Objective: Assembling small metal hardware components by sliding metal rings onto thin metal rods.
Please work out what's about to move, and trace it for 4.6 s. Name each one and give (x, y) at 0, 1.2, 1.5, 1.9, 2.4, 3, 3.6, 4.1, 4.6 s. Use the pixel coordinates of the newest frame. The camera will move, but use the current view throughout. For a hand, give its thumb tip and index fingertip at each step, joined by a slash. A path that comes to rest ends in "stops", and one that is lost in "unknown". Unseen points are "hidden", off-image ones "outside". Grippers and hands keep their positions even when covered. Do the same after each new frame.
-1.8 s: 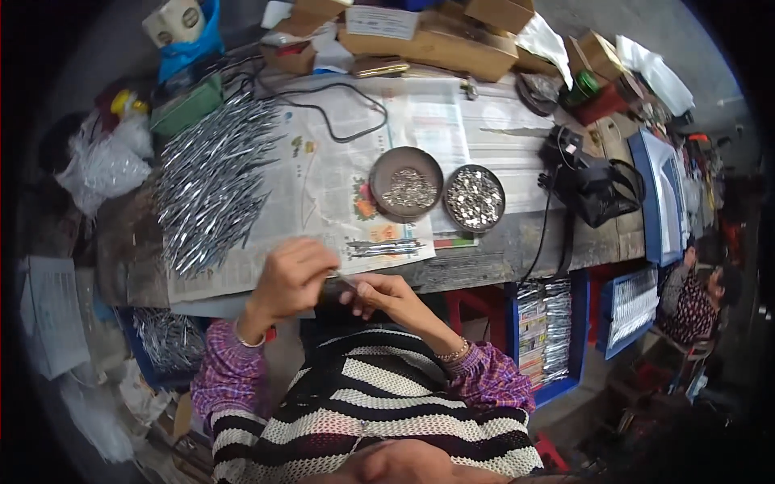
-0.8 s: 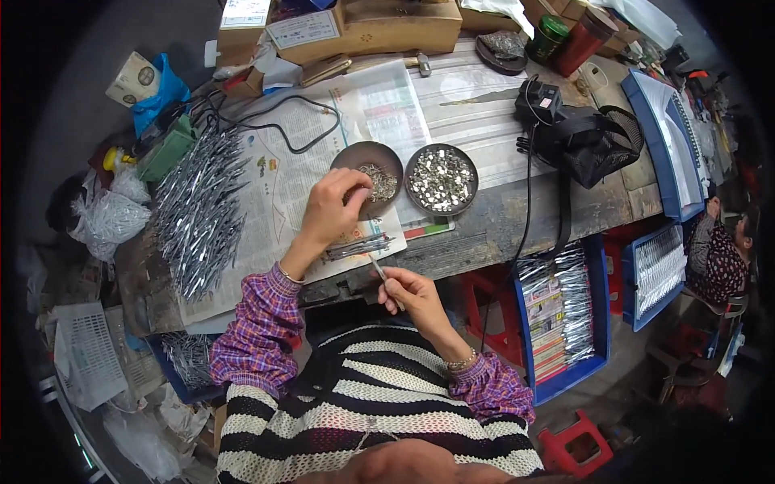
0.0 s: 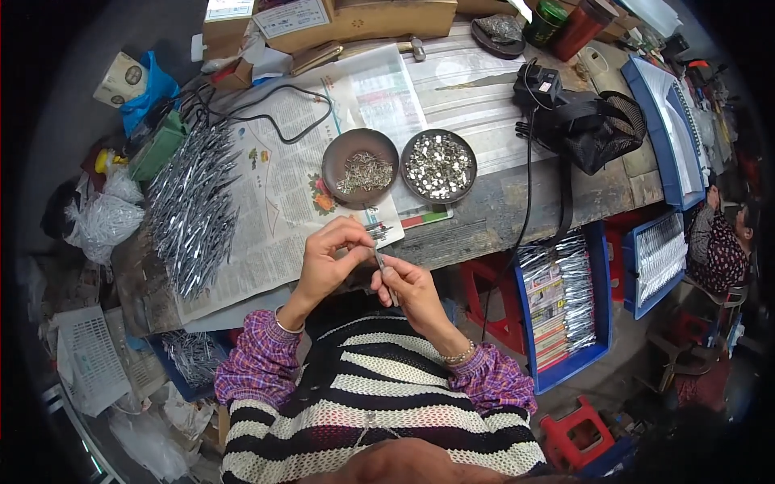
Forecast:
thin metal rod: (384, 272) (378, 261) (372, 261) (371, 261) (370, 269) (370, 269) (371, 269) (368, 268) (356, 283)
left hand: (365, 250)/(368, 244) (359, 253)/(361, 247) (360, 258)/(356, 248) (358, 260)/(354, 252) (360, 262)/(354, 246) (359, 265)/(358, 255) (360, 266)/(359, 257) (357, 264)/(358, 254) (335, 259)/(340, 258)
right hand: (384, 269)/(370, 259) (381, 274)/(372, 258) (381, 276)/(376, 258) (387, 284)/(379, 254) (378, 284)/(371, 265) (378, 284)/(371, 267) (378, 283)/(371, 266) (375, 283)/(368, 265) (416, 242)/(417, 224)

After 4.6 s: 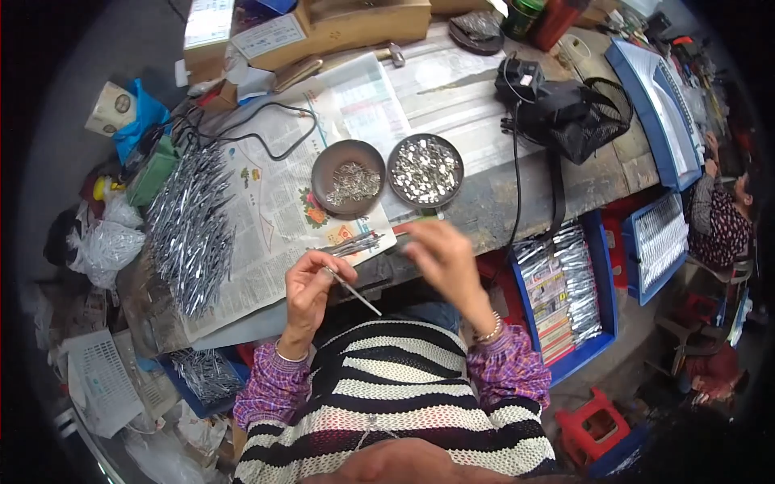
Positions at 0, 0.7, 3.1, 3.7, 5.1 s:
thin metal rod: (354, 292) (344, 272) (364, 264) (360, 266) (371, 240)
left hand: (331, 270)/(336, 268) (347, 270)/(348, 264) (358, 277)/(360, 265) (356, 277)/(360, 265) (361, 250)/(365, 238)
right hand: (410, 248)/(409, 230) (437, 185)/(438, 178) (375, 259)/(377, 254) (372, 264)/(372, 260) (398, 248)/(393, 235)

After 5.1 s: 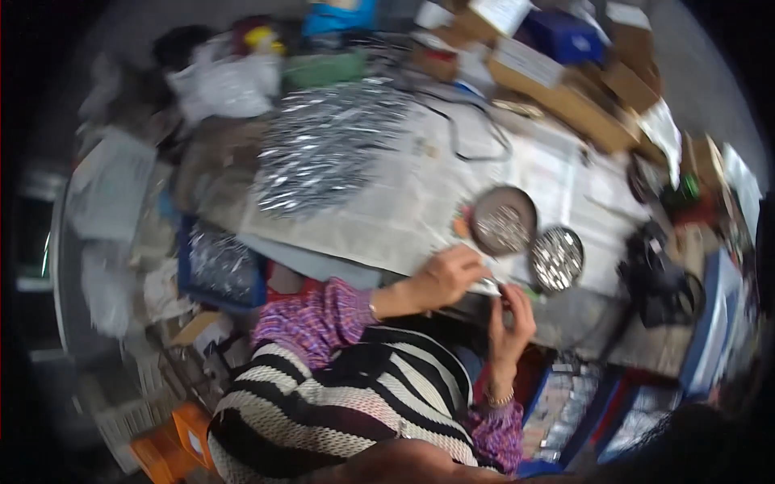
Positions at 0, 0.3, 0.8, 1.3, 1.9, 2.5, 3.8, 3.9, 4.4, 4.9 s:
thin metal rod: hidden hidden hidden (288, 202) (483, 293) stops
left hand: (473, 280)/(483, 273) (369, 216)/(371, 208) (253, 194)/(254, 188) (304, 195)/(305, 192) (488, 224)/(499, 218) (493, 225)/(496, 221) (486, 242)/(489, 241) (481, 263)/(486, 262) (478, 284)/(481, 274) (475, 283)/(476, 270)
right hand: (500, 299)/(505, 287) (480, 283)/(481, 261) (472, 278)/(474, 262) (455, 283)/(457, 265) (485, 304)/(479, 289) (489, 302)/(483, 286) (489, 303)/(485, 286) (488, 303)/(486, 285) (481, 307)/(488, 287) (482, 308)/(491, 290)

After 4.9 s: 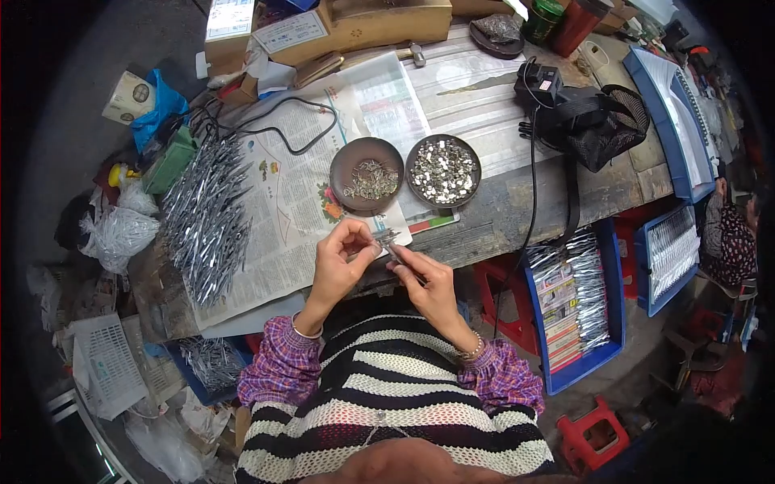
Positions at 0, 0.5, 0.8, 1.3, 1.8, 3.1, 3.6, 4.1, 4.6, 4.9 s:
thin metal rod: (391, 252) (389, 254) (388, 256) (385, 259) (386, 261) (365, 255) (371, 253) (379, 257) (386, 261) (392, 261)
left hand: (376, 250)/(368, 238) (377, 250)/(369, 239) (378, 255)/(374, 236) (375, 254)/(371, 242) (375, 255)/(368, 243) (363, 252)/(364, 248) (375, 258)/(376, 241) (379, 261)/(382, 244) (383, 267)/(384, 252) (385, 271)/(390, 257)
right hand: (400, 267)/(395, 245) (397, 270)/(393, 249) (395, 272)/(387, 251) (392, 274)/(384, 253) (391, 275)/(383, 256) (462, 214)/(460, 198) (459, 212)/(459, 202) (405, 254)/(404, 248) (396, 260)/(395, 258) (399, 261)/(398, 259)

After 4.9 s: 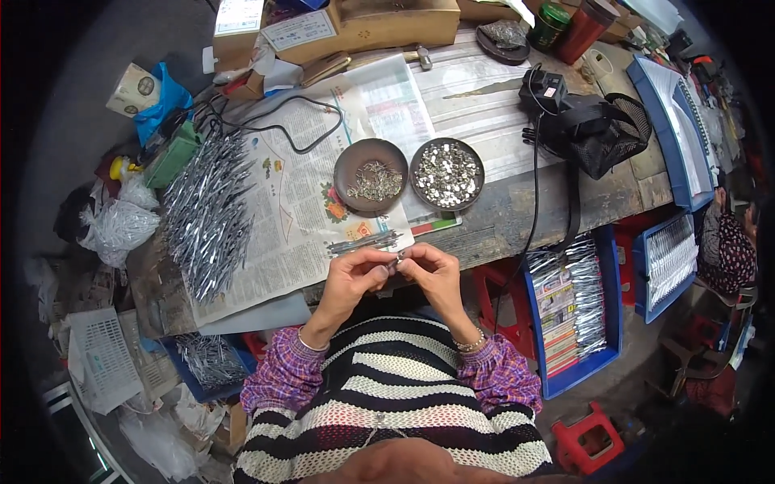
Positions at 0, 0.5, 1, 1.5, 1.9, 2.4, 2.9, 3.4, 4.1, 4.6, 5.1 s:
thin metal rod: (394, 263) (393, 262) (393, 261) (388, 261) (392, 258) (384, 259) (387, 264) (385, 264) (410, 280) stops
left hand: (386, 272)/(392, 258) (385, 267)/(392, 254) (385, 269)/(392, 257) (385, 268)/(392, 257) (385, 269)/(391, 256) (380, 265)/(384, 252) (383, 267)/(387, 252) (382, 267)/(386, 253) (400, 291)/(409, 277) stops
right hand: (400, 262)/(399, 261) (402, 259)/(400, 258) (398, 264)/(398, 260) (396, 261)/(400, 249) (408, 252)/(409, 239) (415, 250)/(409, 241) (442, 243)/(434, 245) (464, 230)/(450, 255) (425, 278)/(445, 248) (424, 278)/(448, 251) (424, 278)/(426, 273)

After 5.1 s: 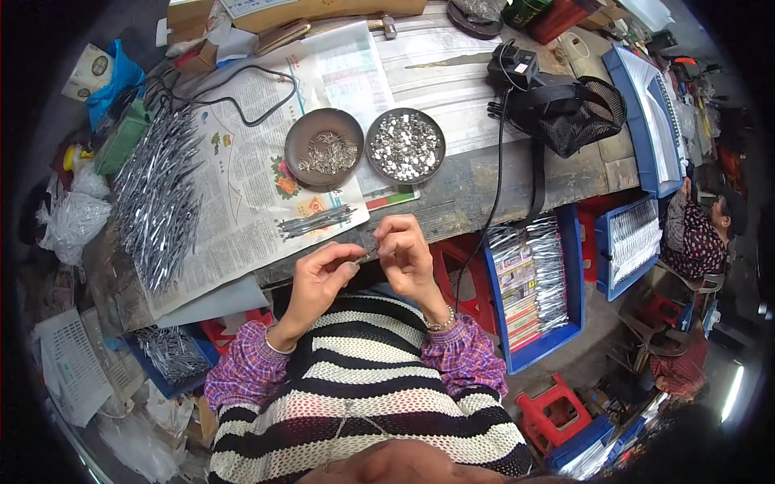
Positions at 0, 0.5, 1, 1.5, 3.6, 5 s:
thin metal rod: (364, 258) (364, 257) (357, 253) (358, 246) (338, 249) (337, 218)
left hand: (355, 267)/(362, 255) (354, 266)/(360, 253) (353, 260)/(359, 247) (352, 256)/(357, 242) (332, 256)/(337, 244) (328, 226)/(332, 214)
right hand: (382, 255)/(384, 250) (380, 249)/(386, 238) (438, 212)/(422, 235) (378, 240)/(381, 221) (356, 258)/(357, 245) (370, 241)/(363, 237)

